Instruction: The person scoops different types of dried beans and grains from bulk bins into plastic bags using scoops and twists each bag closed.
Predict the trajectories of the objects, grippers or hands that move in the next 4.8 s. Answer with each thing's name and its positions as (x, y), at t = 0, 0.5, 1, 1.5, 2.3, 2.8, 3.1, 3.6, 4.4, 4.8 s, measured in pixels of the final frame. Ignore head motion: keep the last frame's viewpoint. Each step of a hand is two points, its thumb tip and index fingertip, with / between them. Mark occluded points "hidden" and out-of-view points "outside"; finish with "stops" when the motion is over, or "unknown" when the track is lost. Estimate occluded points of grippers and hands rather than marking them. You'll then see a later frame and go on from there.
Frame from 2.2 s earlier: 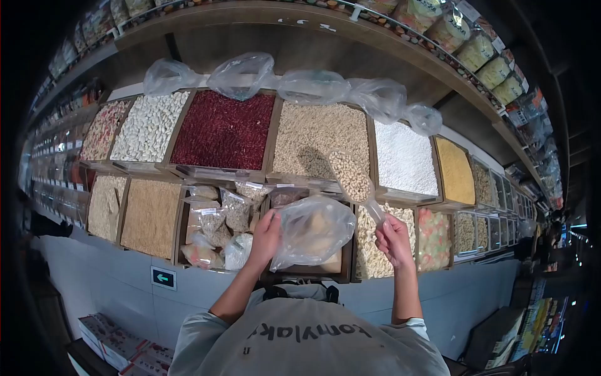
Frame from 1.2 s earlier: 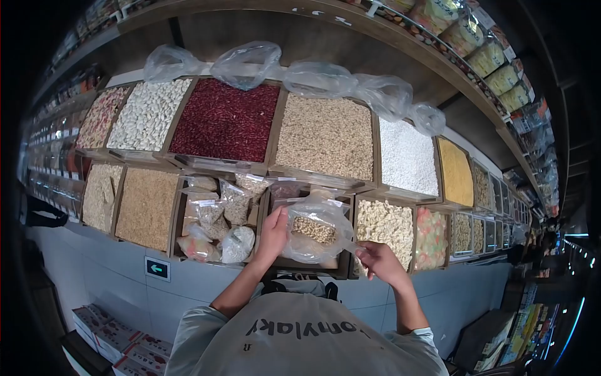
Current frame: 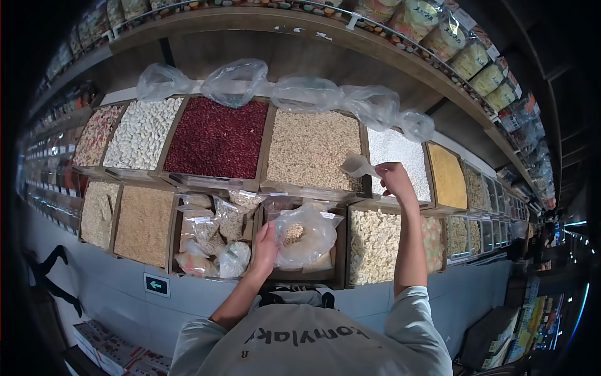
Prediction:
clear plastic scoop: (359, 166) (332, 154) (333, 154) (336, 157) (340, 158) (341, 160) (353, 173) (339, 235) (315, 243) (322, 241)
right hand: (377, 168)/(375, 169) (348, 160)/(344, 163) (352, 169)/(346, 177) (353, 179)/(348, 185) (357, 182)/(352, 185) (359, 187)/(353, 187) (372, 203)/(365, 201) (376, 255)/(364, 252) (347, 264)/(345, 254) (358, 261)/(355, 248)

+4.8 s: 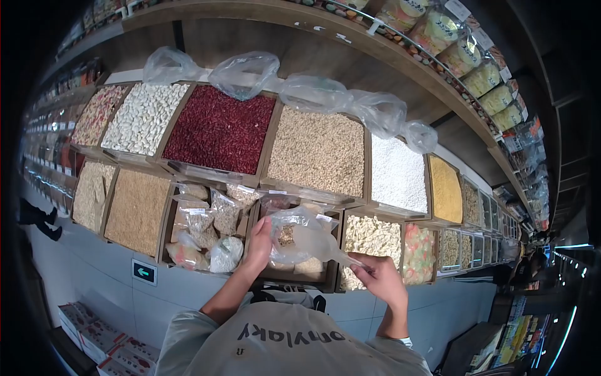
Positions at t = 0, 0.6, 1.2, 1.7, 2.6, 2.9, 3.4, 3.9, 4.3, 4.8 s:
clear plastic scoop: (320, 244) (357, 181) (322, 168) (325, 165) (343, 167) (346, 167) (339, 210) (318, 256) (311, 249) (317, 248)
right hand: (355, 267)/(353, 254) (380, 189)/(379, 189) (340, 178)/(334, 181) (346, 189)/(340, 192) (358, 197)/(350, 198) (359, 199)/(353, 198) (374, 237)/(363, 237) (362, 265)/(353, 264) (347, 264)/(340, 262) (351, 270)/(351, 259)

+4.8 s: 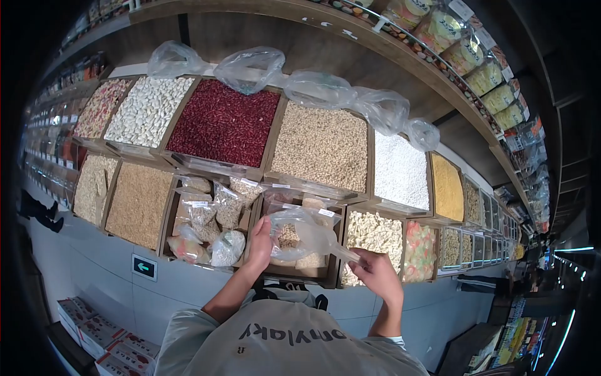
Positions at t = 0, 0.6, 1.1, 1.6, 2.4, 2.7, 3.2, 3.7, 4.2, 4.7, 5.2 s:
clear plastic scoop: (321, 240) (351, 173) (347, 166) stops
clear plastic bag of beige beans: (294, 235) (297, 236) (294, 239) (297, 239) (301, 241) (301, 241) (301, 243) (302, 246) (312, 255) (325, 280) (322, 294)
left hand: (267, 218)/(276, 218) (266, 222)/(275, 223) (264, 224)/(274, 223) (277, 226)/(280, 218) (278, 244)/(283, 224) (259, 226)/(262, 217) (267, 222)/(265, 230) (257, 232)/(249, 231) (262, 235)/(270, 227) (321, 266)/(337, 252) (324, 276)/(328, 283)
right hand: (355, 263)/(354, 253) (375, 189)/(369, 183) (360, 217)/(352, 218) (318, 237)/(322, 239) (331, 245)/(336, 243) (342, 237)/(348, 243) (344, 235)/(347, 242) (367, 241)/(373, 254) (364, 245)/(370, 266) (324, 264)/(330, 267) (312, 293)/(304, 274)

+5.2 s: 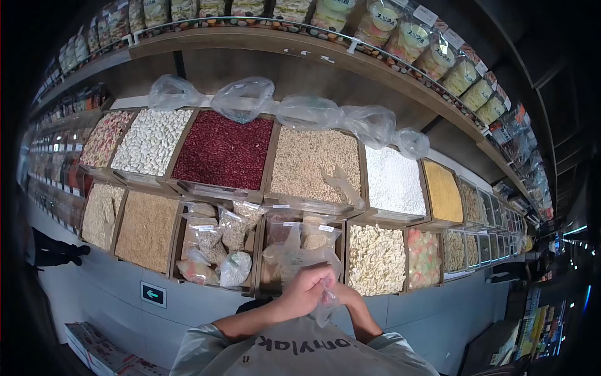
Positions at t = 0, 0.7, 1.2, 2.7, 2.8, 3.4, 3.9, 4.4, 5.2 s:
clear plastic bag of beige beans: (325, 301) (351, 271) (312, 301) (271, 250) (270, 248) (283, 242) (325, 248) (329, 252) (324, 257)
left hand: (324, 281)/(328, 287) (327, 296)/(318, 244) (324, 282)/(325, 264) (286, 257)/(293, 247) (287, 255)/(296, 243) (293, 255)/(298, 247) (310, 263)/(313, 244) (291, 248)/(316, 253) (301, 260)/(323, 271)
right hand: (316, 303)/(308, 285) (341, 246)/(327, 263) (300, 291)/(292, 280) (287, 276)/(295, 252) (287, 272)/(294, 250) (285, 275)/(290, 243) (300, 261)/(299, 254) (338, 232)/(331, 243) (331, 263)/(330, 282)

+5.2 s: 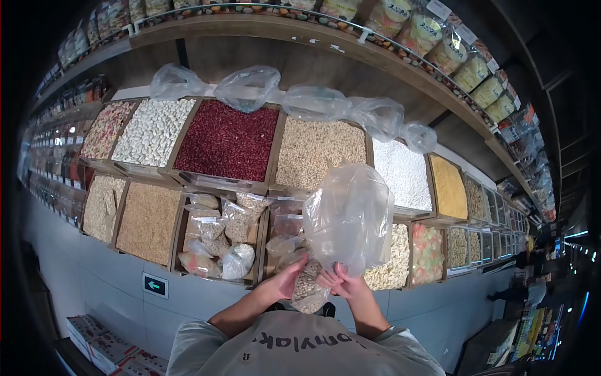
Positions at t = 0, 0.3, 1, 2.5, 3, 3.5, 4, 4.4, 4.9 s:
clear plastic bag of beige beans: (331, 252) (331, 248) (308, 273) (296, 287) (323, 246) (287, 265) (291, 272) (296, 277) (328, 303)
left hand: (306, 255)/(328, 266) (284, 242)/(312, 246) (306, 271)/(321, 282) (292, 253)/(312, 259) (282, 241)/(303, 247) (285, 266)/(306, 268) (293, 280)/(297, 261) (288, 275)/(299, 267) (306, 289)/(313, 278)
right hand: (337, 259)/(336, 278) (347, 237)/(342, 254) (321, 295)/(310, 272) (302, 306)/(298, 297) (334, 241)/(330, 242) (299, 275)/(298, 267) (307, 271)/(309, 256) (296, 298)/(296, 284) (334, 298)/(335, 281)

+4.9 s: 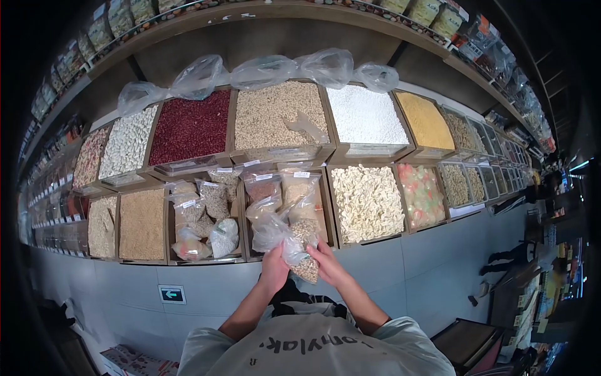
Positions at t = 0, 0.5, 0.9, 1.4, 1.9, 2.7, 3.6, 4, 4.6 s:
clear plastic bag of beige beans: (294, 246) (315, 251) (322, 242) (301, 250) (308, 237) (301, 243) stops
left hand: (278, 241)/(285, 229) (298, 241)/(292, 229) (316, 255)/(314, 239) (304, 247)/(310, 240) (297, 247)/(304, 231) (300, 259)/(301, 239) (201, 304)/(197, 294) (170, 296)/(171, 292) (144, 245)/(138, 239)
right hand: (309, 246)/(310, 230) (327, 259)/(325, 248) (320, 254)/(325, 240) (314, 260)/(307, 235) (318, 244)/(315, 227) (313, 251)/(311, 230) (223, 274)/(221, 254) (178, 268)/(176, 263) (165, 216)/(164, 215)

